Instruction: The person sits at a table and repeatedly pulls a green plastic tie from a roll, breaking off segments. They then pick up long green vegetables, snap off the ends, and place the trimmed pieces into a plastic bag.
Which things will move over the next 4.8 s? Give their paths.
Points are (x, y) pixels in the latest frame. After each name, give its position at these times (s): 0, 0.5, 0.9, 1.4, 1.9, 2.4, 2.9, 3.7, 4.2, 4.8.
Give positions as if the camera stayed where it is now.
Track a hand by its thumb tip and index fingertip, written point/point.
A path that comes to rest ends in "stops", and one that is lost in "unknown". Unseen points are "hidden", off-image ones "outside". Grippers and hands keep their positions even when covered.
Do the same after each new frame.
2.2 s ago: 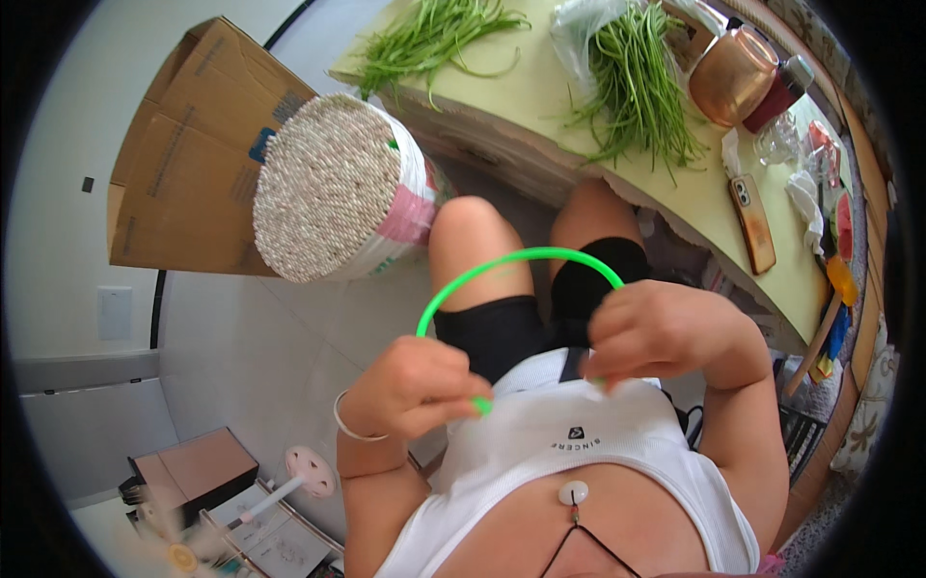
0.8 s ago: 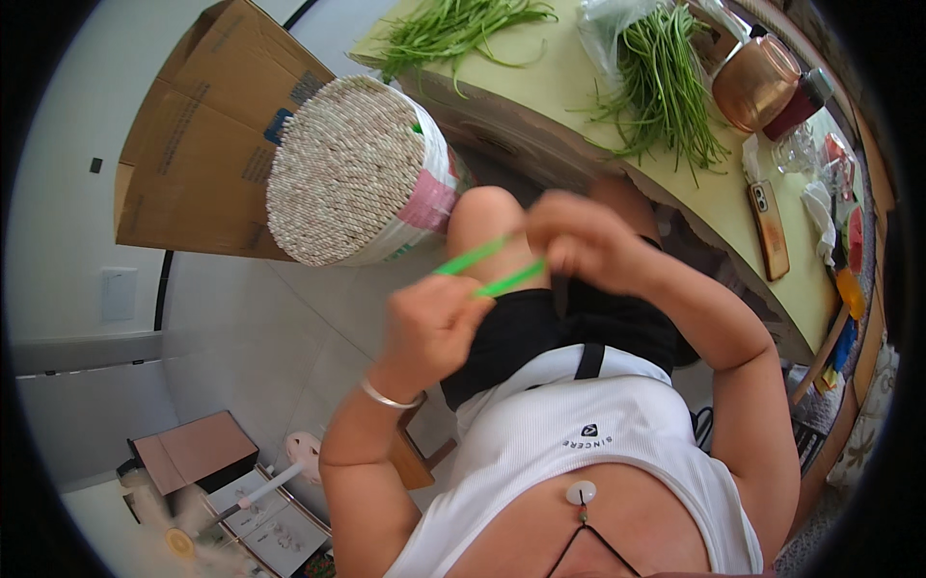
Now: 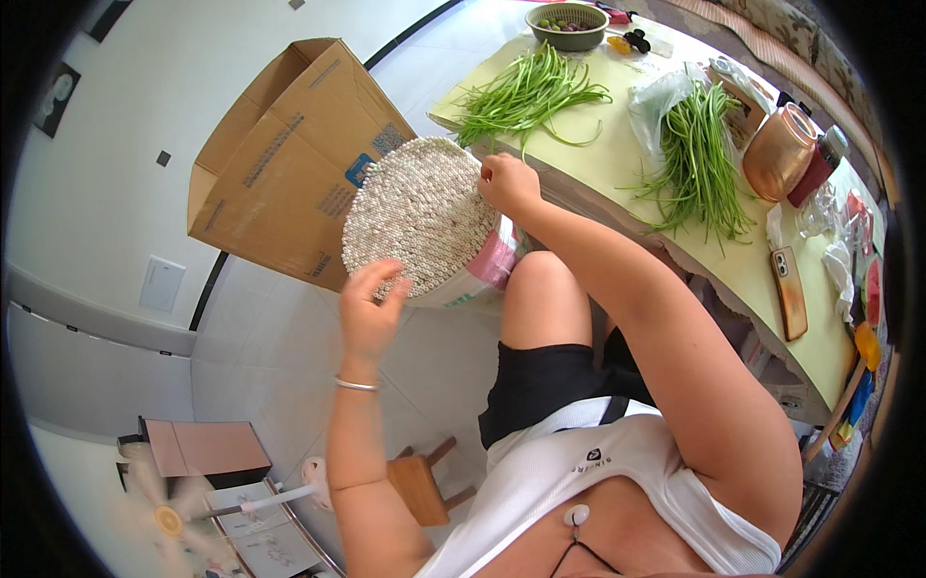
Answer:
green plastic tube: hidden (524, 77) (629, 204) (604, 266) (581, 307) (577, 318) (573, 315) (208, 175) hidden hidden
green plastic tube: hidden hidden hidden hidden hidden hidden hidden hidden (461, 152) (640, 185)
left hand: (404, 283)/(396, 267) (486, 224)/(516, 211) (456, 230)/(468, 209) (355, 277)/(368, 280) (559, 390)/(553, 384) (562, 377)/(559, 371) (561, 370)/(556, 366) (270, 203)/(246, 182) (487, 282)/(488, 270) (438, 228)/(453, 211)

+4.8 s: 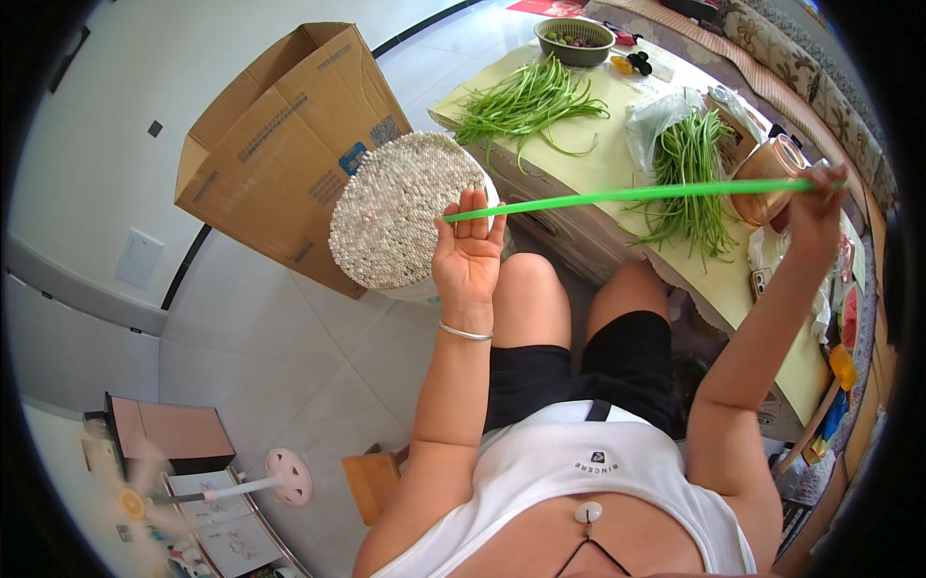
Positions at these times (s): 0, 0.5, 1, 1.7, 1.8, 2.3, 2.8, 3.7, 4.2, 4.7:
green plastic tube: (637, 194) (601, 307) (557, 318) (551, 316) (550, 312) (546, 318) (520, 274) hidden hidden hidden
green plastic tube: hidden hidden hidden hidden hidden hidden hidden (473, 167) (648, 166) (615, 231)
left hand: (433, 219)/(450, 203) (487, 371)/(495, 373) (537, 378)/(535, 373) (543, 371)/(534, 369) (544, 370)/(534, 369) (531, 357)/(532, 347) (486, 317)/(486, 303) (472, 284)/(473, 275) (445, 219)/(475, 198) (444, 229)/(463, 208)
right hand: (842, 185)/(840, 163) (722, 328)/(710, 327) (572, 382)/(572, 374) (564, 378)/(577, 365) (561, 378)/(574, 365) (558, 361)/(570, 348) (566, 267)/(557, 245) (433, 76)/(434, 81) unknown

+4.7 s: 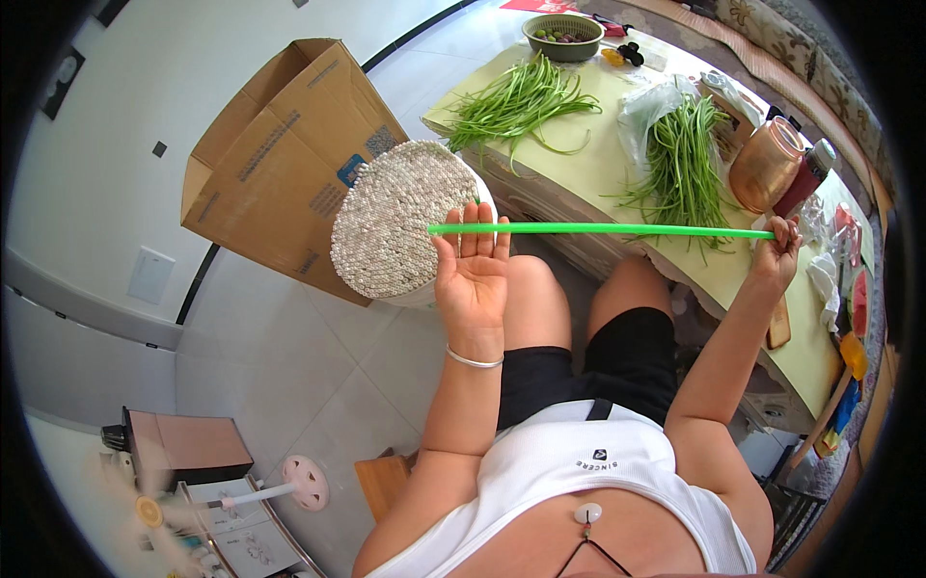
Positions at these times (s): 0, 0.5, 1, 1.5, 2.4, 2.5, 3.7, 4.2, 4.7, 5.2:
green plastic tube: (608, 228) (581, 305) (558, 312) (548, 309) (184, 112) (163, 120) hidden hidden hidden hidden
green plastic tube: hidden hidden hidden hidden hidden hidden hidden (606, 231) (586, 283) (559, 304)
left hand: (434, 237)/(451, 216) (468, 402)/(485, 399) (536, 379)/(533, 374) (536, 368)/(529, 366) (165, 137)/(143, 125) (158, 143)/(134, 135) (451, 218)/(481, 200) (430, 237)/(442, 219) (391, 294)/(406, 299) (541, 378)/(533, 369)
right hand: (801, 235)/(798, 218) (718, 336)/(688, 342) (570, 383)/(582, 372) (568, 375)/(582, 359) (508, 210)/(504, 205) (499, 206)/(495, 201) unknown

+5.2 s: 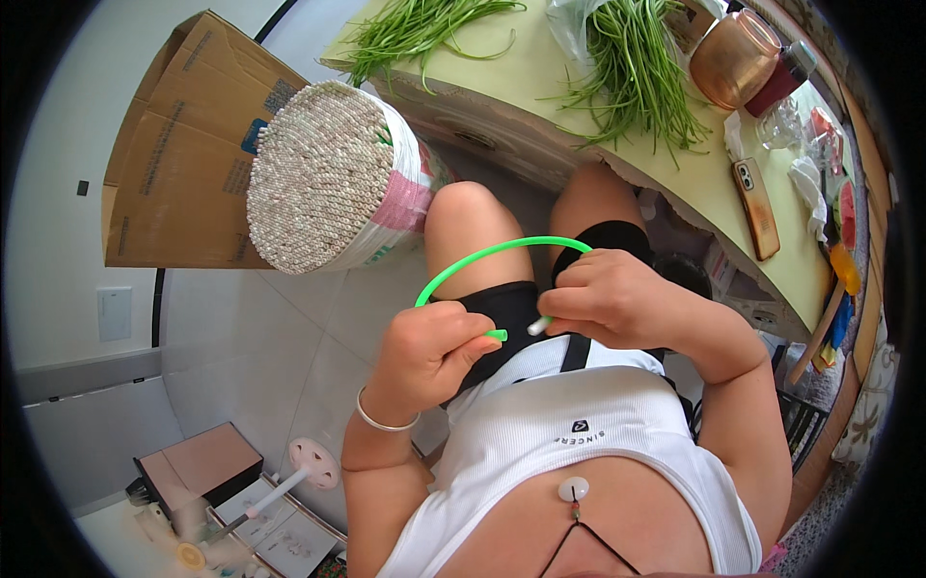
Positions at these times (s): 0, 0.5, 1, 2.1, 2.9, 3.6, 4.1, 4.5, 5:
handful of long green vegetables: (449, 20) (449, 20) (449, 20) (449, 20) (449, 20) (449, 20) (449, 20) (466, 11) (477, 41)
left hand: (497, 344)/(486, 333) (497, 327)/(491, 321) (498, 324)/(499, 307) (236, 154)/(220, 138) unknown
right hand: (557, 332)/(565, 316) (527, 331)/(540, 318) (526, 325)/(538, 307) (625, 170)/(624, 163) (665, 161)/(666, 161) stops

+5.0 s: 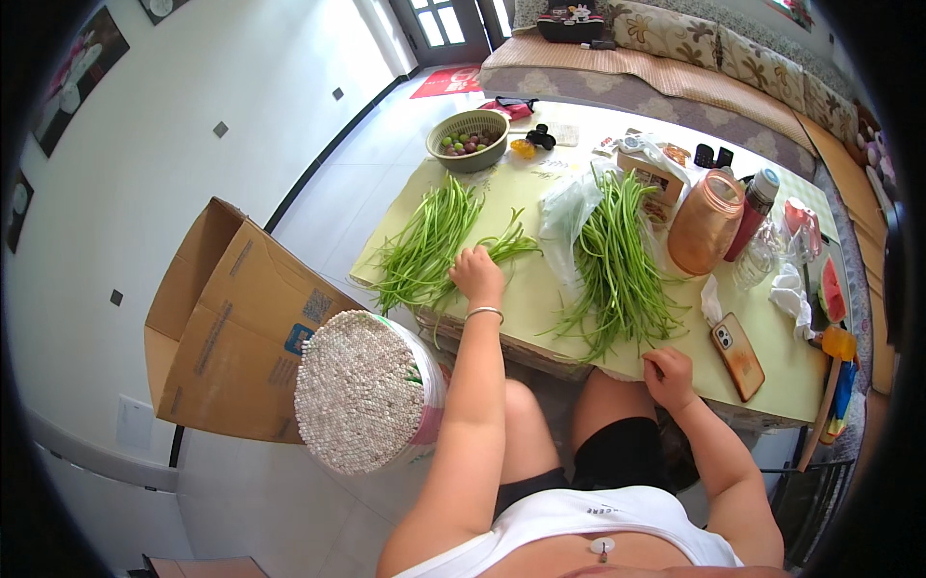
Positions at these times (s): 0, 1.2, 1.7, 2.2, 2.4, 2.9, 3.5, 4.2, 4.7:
handful of long green vegetables: (485, 257) (449, 266) (458, 262) (490, 257) (507, 261) (519, 267) (525, 273) stops
left hand: (483, 259)/(483, 258) (458, 243)/(457, 246) (465, 244)/(466, 242) (495, 241)/(496, 236) (517, 246)/(517, 241) (525, 246)/(527, 244) stops
right hand: (648, 362)/(646, 359) (506, 278)/(518, 271) (508, 261)/(520, 259) (535, 235)/(527, 239) (539, 231)/(533, 237) (548, 228)/(545, 229) (547, 228)/(548, 233) (544, 230)/(541, 232) (544, 229)/(540, 237)

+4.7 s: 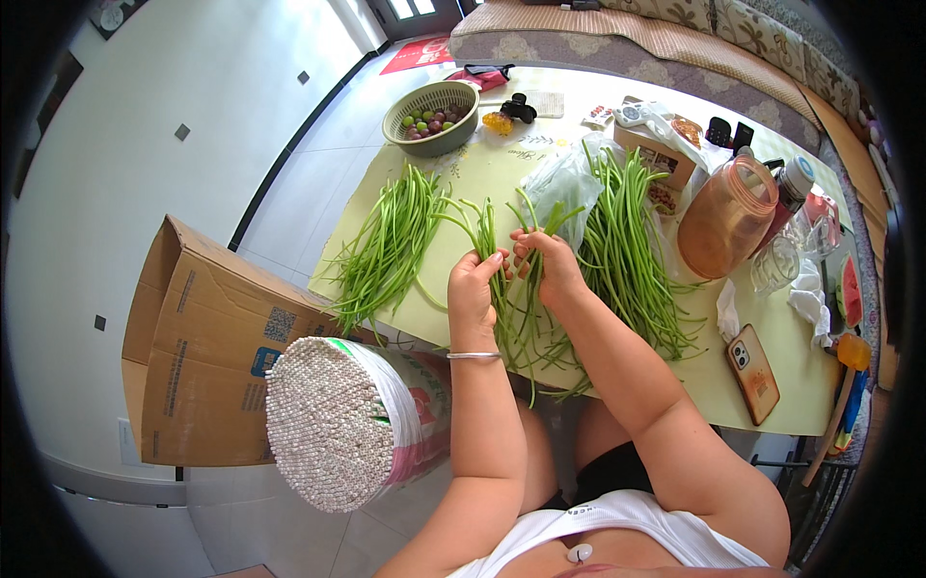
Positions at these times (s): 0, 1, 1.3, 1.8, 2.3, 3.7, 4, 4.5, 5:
handful of long green vegetables: (514, 275) (516, 278) (517, 279) (521, 280) (521, 278) (525, 274) (523, 276) (540, 272) (531, 283)
single curved green stalk: (427, 295) (427, 295) (427, 295) (427, 295) (427, 295) (427, 295) (427, 295) (427, 295) (460, 309)
left hand: (497, 253)/(504, 250) (489, 253)/(489, 251) (499, 254)/(502, 248) (487, 255)/(498, 250) (504, 258)/(508, 252) (489, 257)/(496, 251) (450, 247)/(450, 238) (376, 283)/(365, 278) (447, 289)/(426, 294)
right hand: (523, 229)/(518, 236) (518, 234)/(517, 234) (520, 235)/(515, 234) (513, 235)/(511, 235) (519, 229)/(522, 233) (524, 231)/(518, 226) (507, 246)/(503, 241) (540, 218)/(531, 215) (518, 230)/(512, 234)

